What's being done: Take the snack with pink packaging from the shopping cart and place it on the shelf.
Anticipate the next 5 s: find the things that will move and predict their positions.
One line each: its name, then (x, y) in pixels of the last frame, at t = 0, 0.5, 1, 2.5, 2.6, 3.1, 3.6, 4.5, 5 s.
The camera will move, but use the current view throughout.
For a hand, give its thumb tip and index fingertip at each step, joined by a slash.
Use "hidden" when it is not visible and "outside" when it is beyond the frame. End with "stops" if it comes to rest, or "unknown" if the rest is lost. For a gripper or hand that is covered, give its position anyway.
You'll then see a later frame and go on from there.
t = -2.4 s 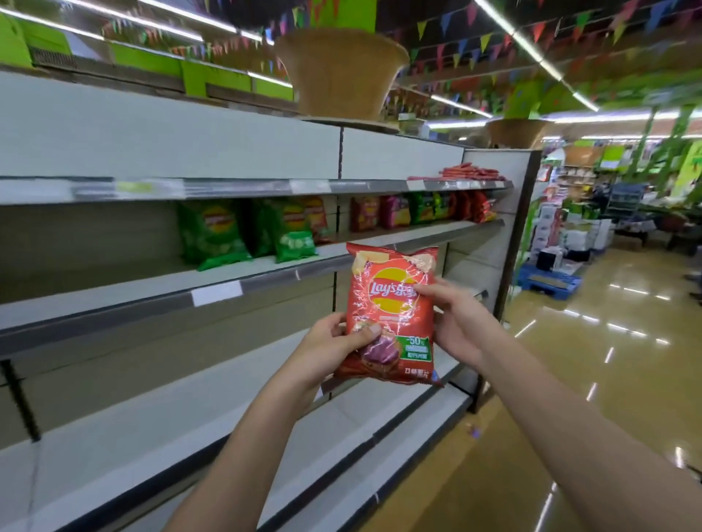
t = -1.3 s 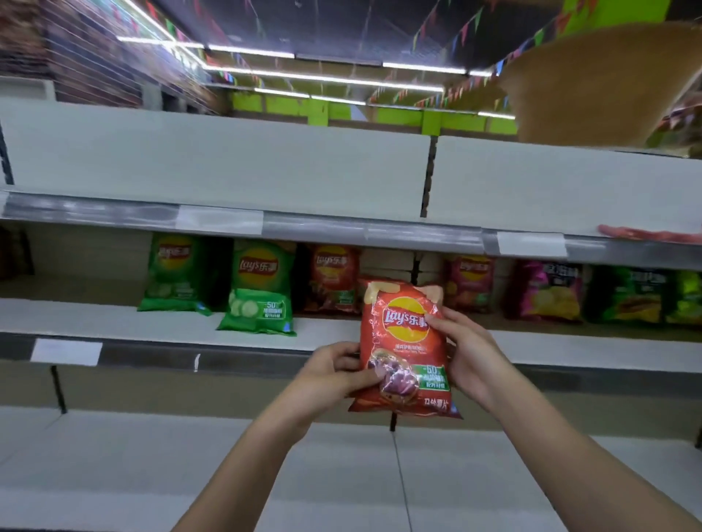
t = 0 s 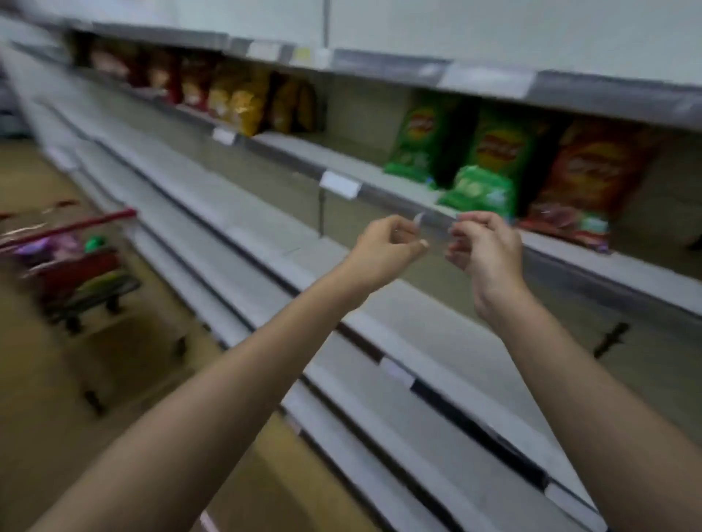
pink Lay's tomato chip bag: hidden hidden hidden (79, 263) (81, 263) (75, 222) (75, 217) (85, 232) (78, 209)
pink Lay's tomato chip bag: hidden hidden hidden (57, 197) (57, 197) (57, 197) (57, 197) (76, 221) (59, 182)
left hand: (424, 244)/(420, 236) (28, 381)/(40, 385) outside (75, 251)/(72, 261) (77, 249)/(73, 259) (64, 217)/(75, 225) (64, 209)/(74, 218) (69, 233)/(69, 236) (70, 179)/(79, 190)
right hand: (457, 231)/(458, 221) (94, 346)/(88, 347) outside (58, 263)/(78, 276) (66, 270)/(87, 276) (79, 219)/(89, 225) (85, 214)/(93, 219) (94, 226)/(103, 230) (85, 201)/(97, 207)

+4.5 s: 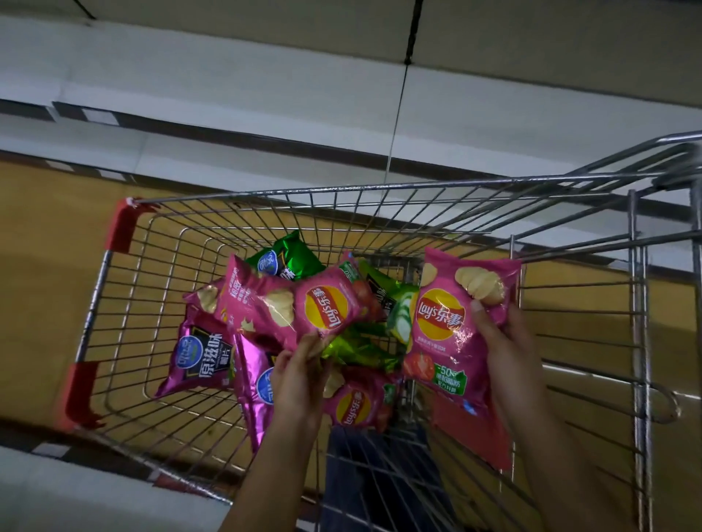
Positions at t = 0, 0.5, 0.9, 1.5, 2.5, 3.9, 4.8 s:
pink Lay's tomato chip bag: (455, 329) (475, 312) hidden hidden hidden hidden hidden
pink Lay's tomato chip bag: (318, 306) (333, 293) hidden hidden hidden hidden hidden
left hand: (319, 336)/(308, 337) (269, 221)/(322, 233) unknown
right hand: (474, 302)/(475, 283) (518, 278)/(491, 254) unknown

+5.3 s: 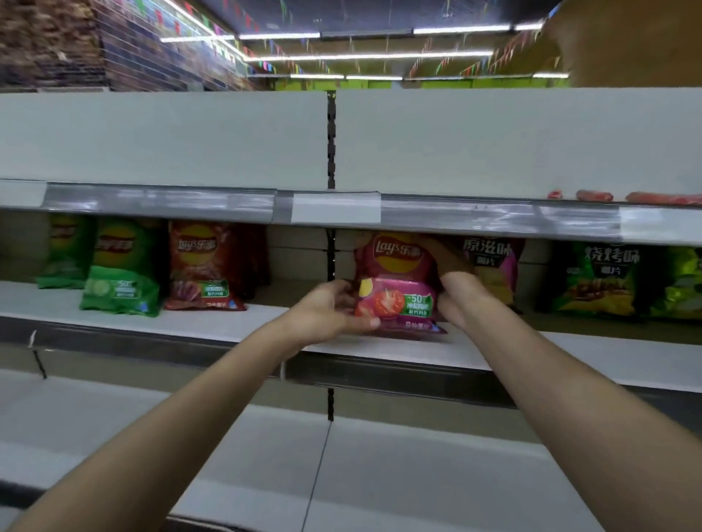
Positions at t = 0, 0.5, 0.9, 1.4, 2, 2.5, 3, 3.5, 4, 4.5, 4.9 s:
pink Lay's tomato chip bag: (397, 285) (384, 284) (373, 277) stops
left hand: (380, 321)/(359, 296) (367, 322)/(355, 299) (302, 320)/(288, 310) outside unknown
right hand: (408, 240)/(408, 241) (396, 250)/(407, 243) (377, 270)/(393, 261) outside unknown

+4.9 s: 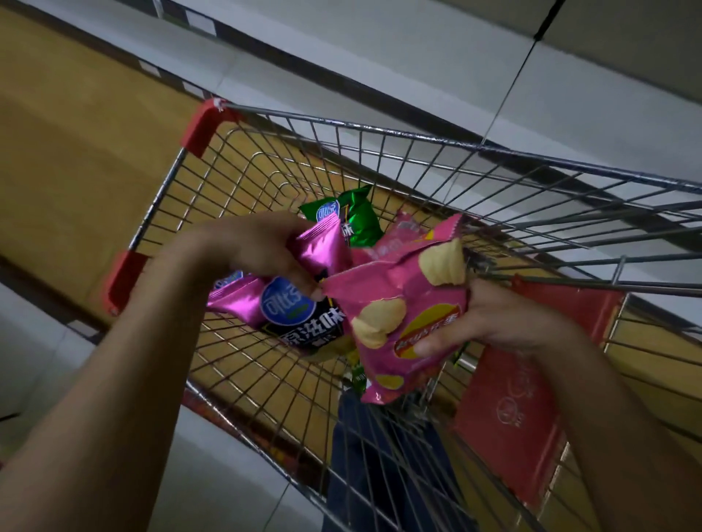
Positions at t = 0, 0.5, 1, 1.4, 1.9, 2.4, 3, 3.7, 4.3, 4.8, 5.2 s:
pink Lay's tomato chip bag: (401, 313) (395, 295) (488, 249) hidden hidden hidden hidden hidden hidden hidden hidden
shiny magenta Copico chip bag: (298, 298) (325, 260) (349, 234) (497, 48) hidden hidden hidden hidden hidden hidden hidden
left hand: (317, 308)/(332, 269) (347, 185)/(340, 151) (350, 253)/(344, 227) unknown
right hand: (422, 363)/(393, 302) (425, 329)/(394, 278) (513, 281)/(465, 231) outside unknown

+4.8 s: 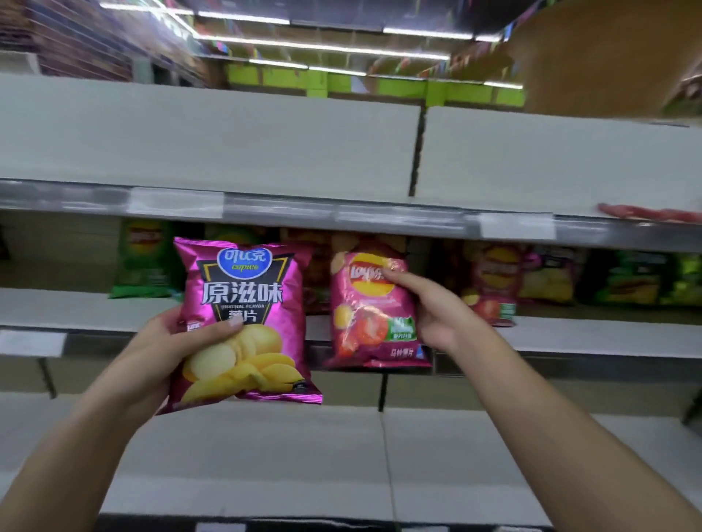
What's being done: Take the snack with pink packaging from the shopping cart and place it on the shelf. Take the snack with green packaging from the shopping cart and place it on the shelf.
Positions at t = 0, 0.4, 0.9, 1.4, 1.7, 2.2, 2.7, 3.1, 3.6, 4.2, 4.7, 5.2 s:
pink Lay's tomato chip bag: (375, 304) (481, 318) (500, 303) (501, 304) (501, 304) (501, 304) (501, 304) (501, 304) (501, 304) hidden hidden hidden
shiny magenta Copico chip bag: (244, 324) (353, 325) (379, 333) (468, 354) (598, 372) (648, 312) (563, 285) (578, 286) hidden hidden hidden hidden
left hand: (241, 344)/(248, 310) (362, 351)/(352, 316) (385, 356)/(373, 321) (471, 373)/(453, 334) (632, 387)/(601, 349) (662, 336)/(597, 296) (555, 306)/(528, 284) (575, 307)/(528, 284) outside unknown
right hand: (379, 276)/(373, 281) (487, 299)/(477, 296) (507, 286)/(501, 288) (518, 288)/(526, 280) (655, 296)/(622, 308) (657, 268)/(644, 262) (584, 253)/(589, 245) (617, 250)/(616, 246) (410, 526)/(413, 529) unknown

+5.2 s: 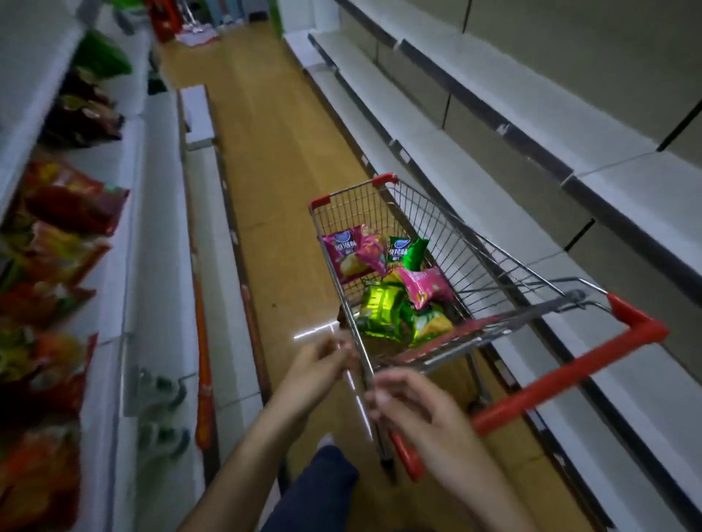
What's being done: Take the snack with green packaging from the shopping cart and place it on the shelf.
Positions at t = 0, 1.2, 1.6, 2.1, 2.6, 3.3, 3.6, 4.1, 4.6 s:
lime green Copico cucumber chip bag: (383, 309) (384, 301) (374, 286) (386, 244) (402, 250) (421, 272) (443, 293) (453, 300) (449, 301)
left hand: (351, 343)/(361, 344) (392, 285)/(376, 292) (376, 257)/(378, 280) (387, 215)/(393, 225) (386, 226)/(397, 239) (405, 248)/(407, 263) (408, 255)/(398, 257) (410, 259)/(406, 259) (404, 245)/(398, 251)
right hand: (371, 401)/(363, 390) (380, 306)/(399, 309) (373, 299)/(385, 289) (412, 248)/(413, 256) (418, 241)/(420, 242) (428, 267)/(433, 272) (449, 286)/(457, 290) (453, 298)/(468, 289) (449, 293)/(461, 295)

